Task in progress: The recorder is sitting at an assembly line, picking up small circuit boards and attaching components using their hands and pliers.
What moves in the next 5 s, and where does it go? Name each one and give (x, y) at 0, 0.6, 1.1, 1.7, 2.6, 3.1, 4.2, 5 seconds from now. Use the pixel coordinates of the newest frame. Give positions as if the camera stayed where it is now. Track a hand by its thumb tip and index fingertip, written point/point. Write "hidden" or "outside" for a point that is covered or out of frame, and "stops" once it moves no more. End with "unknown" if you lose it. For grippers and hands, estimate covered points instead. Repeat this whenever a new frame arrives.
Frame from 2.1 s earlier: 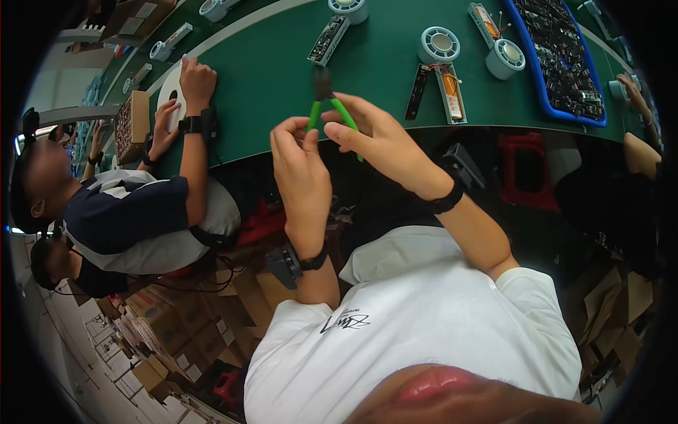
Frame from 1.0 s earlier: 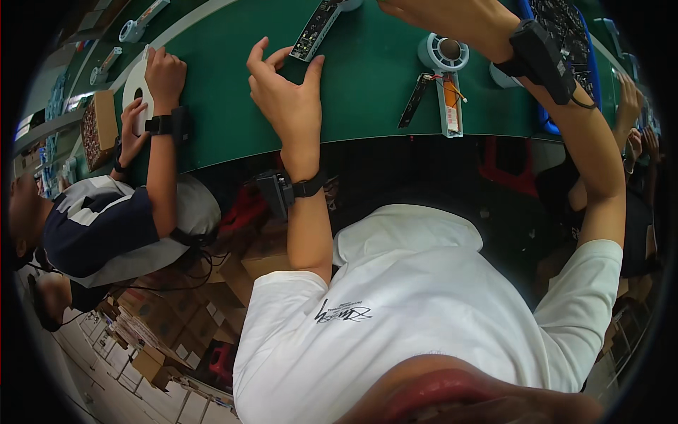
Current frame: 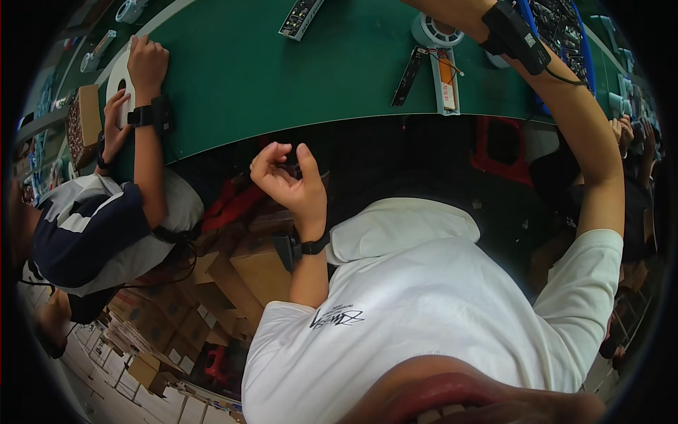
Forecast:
green-handled cutting pliers: hidden hidden hidden hidden outside (339, 38) (317, 44) (324, 45)
narrow black circuit board: (299, 17) (297, 8) (282, 10) (277, 8) (285, 5) (282, 13) (274, 25) (278, 21)
left hand: (303, 149)/(269, 146) (328, 179)/(310, 171) (329, 168)/(310, 160) (293, 96)/(282, 87) (316, 34)/(274, 32) (310, 49)/(276, 49) (300, 63)/(269, 65) (300, 61)/(270, 63)
right hand: outside outside outside outside outside (359, 13)/(317, 38) (327, 23)/(298, 55) (331, 48)/(321, 48)

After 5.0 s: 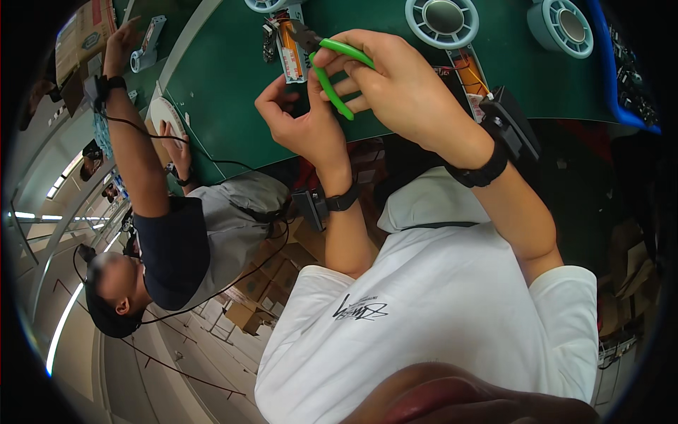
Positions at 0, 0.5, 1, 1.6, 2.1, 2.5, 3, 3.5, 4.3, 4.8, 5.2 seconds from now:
green-handled cutting pliers: (326, 56) (321, 56) (315, 52) (321, 56) (321, 55) (309, 43) (309, 30) (340, 53) (315, 33) (309, 39) (299, 33)
light blue handheld fan housing with orange battery: (288, 32) (291, 36) (290, 38) (294, 44) (297, 46) (291, 44) (288, 31) stops
narrow black circuit board: (269, 41) (270, 42) (270, 44) (275, 51) (278, 56) (272, 52) (267, 38) stops
left hand: (315, 70)/(287, 79) (317, 69)/(288, 79) (318, 69)/(288, 79) (323, 72)/(291, 84) (324, 75)/(292, 87) (317, 73)/(287, 82) (336, 108)/(326, 131) (418, 122)/(408, 125) (427, 112)/(419, 114) (426, 113)/(418, 113) (420, 109)/(413, 109)
right hand: (333, 62)/(327, 56) (335, 36)/(325, 53) (324, 34)/(318, 65) (326, 43)/(322, 72) (326, 46)/(325, 67) (317, 45)/(327, 54) (332, 47)/(343, 41) (337, 41)/(341, 51) (328, 35)/(331, 29) (321, 45)/(325, 38) (309, 37)/(312, 30)

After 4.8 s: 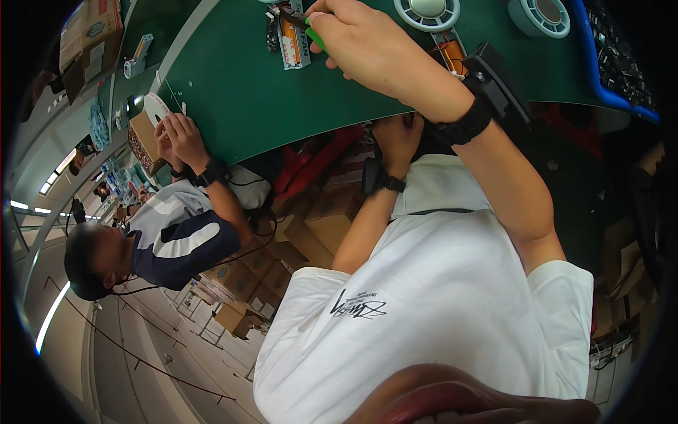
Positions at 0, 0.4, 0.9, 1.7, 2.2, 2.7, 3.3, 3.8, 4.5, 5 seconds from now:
green-handled cutting pliers: (310, 30) (301, 25) (305, 23) (328, 40) (306, 29) (306, 14) (306, 20) (303, 18) (298, 1) (323, 8)
right hand: (321, 35)/(325, 30) (310, 29)/(313, 23) (317, 28)/(323, 22) (345, 51)/(342, 45) (319, 34)/(327, 28) (316, 22)/(328, 17) (310, 15)/(314, 9) (313, 24)/(314, 12) (310, 10)/(326, 11) (333, 26)/(321, 5)

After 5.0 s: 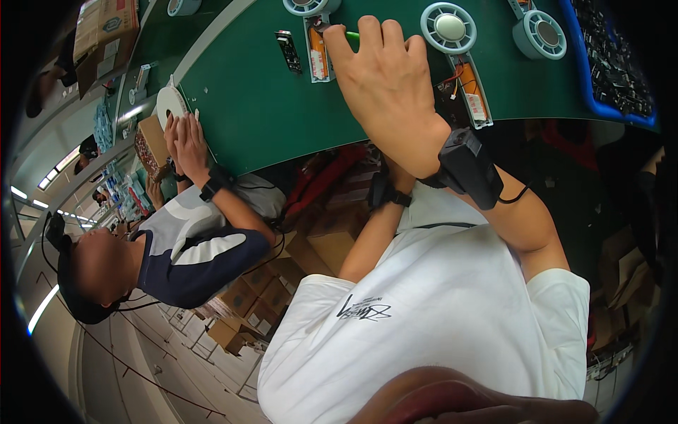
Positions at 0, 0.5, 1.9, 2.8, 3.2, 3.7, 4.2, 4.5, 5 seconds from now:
green-handled cutting pliers: (350, 37) (387, 51) (502, 78) (501, 50) (492, 53) (487, 42) (495, 51) (490, 42) (493, 49)
light blue handheld fan housing with orange battery: (317, 32) (317, 32) (317, 32) (317, 32) (314, 25) hidden hidden outside (328, 27)
left hand: (421, 134)/(413, 132) (422, 124)/(414, 127) (411, 130)/(412, 128) (270, 79)/(283, 99) (335, 39)/(312, 49) unknown
right hand: (356, 55)/(348, 34) (405, 16)/(361, 26) (499, 76)/(498, 62) (512, 57)/(510, 39) (508, 51)/(504, 37) (501, 39)/(500, 25) (506, 41)/(507, 27) (502, 38)/(501, 25) (510, 47)/(504, 30)

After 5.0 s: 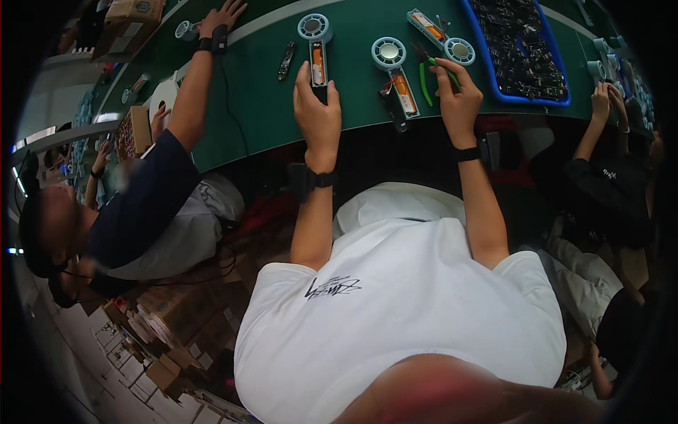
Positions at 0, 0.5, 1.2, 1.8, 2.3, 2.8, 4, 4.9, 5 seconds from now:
green-handled cutting pliers: (428, 71) (431, 71) (439, 71) (554, 67) outside outside hidden hidden hidden
narrow black circuit board: (286, 60) (286, 60) (286, 60) (286, 60) (286, 60) (286, 60) (286, 60) (278, 52) (267, 58)
left hand: (335, 82)/(310, 65) (342, 80)/(318, 53) (336, 73)/(314, 52) (336, 75)/(313, 47) (338, 86)/(316, 58) (335, 95)/(316, 68) (342, 73)/(323, 47) (281, 77)/(257, 67) (285, 96)/(261, 85)
right hand: (439, 68)/(436, 57) (441, 69)/(439, 59) (450, 77)/(444, 65) (548, 82)/(557, 53) outside outside (383, 71)/(383, 43) (398, 92)/(399, 59) (398, 85)/(400, 52)

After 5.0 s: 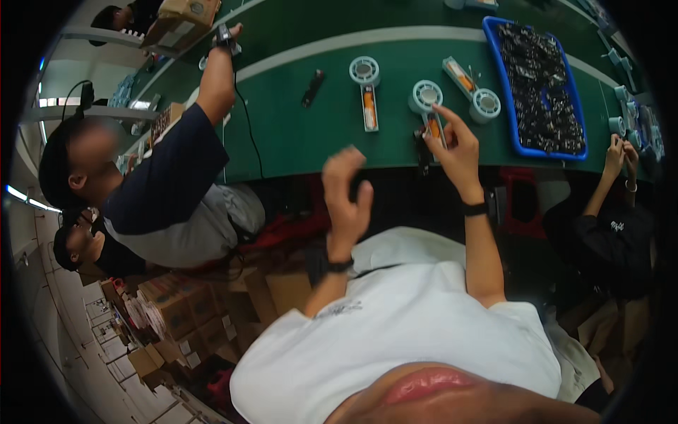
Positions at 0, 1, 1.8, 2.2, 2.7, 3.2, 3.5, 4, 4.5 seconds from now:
green-handled cutting pliers: hidden (389, 54) (358, 68) (354, 56) (403, 50) (455, 49) stops
light blue handheld fan housing with orange battery: (368, 91) (368, 91) (340, 110) (346, 114) (335, 121) (345, 103) (343, 100) (345, 104) (340, 111)
light blue handheld fan with wired circuit board: (430, 117) (418, 88) stops
left hand: (324, 128)/(302, 113) (317, 117)/(254, 96) (357, 131)/(337, 113) (360, 131)/(341, 116) (353, 142)/(334, 133) (359, 126)/(341, 112) (359, 120)/(341, 105) (358, 118)/(341, 104) (325, 190)/(309, 123)
right hand: (429, 132)/(435, 100) (436, 108)/(438, 98) (374, 93)/(373, 85) (368, 69)/(364, 60) outside outside (431, 128)/(426, 105) (427, 129)/(428, 106) (472, 269)/(479, 186)

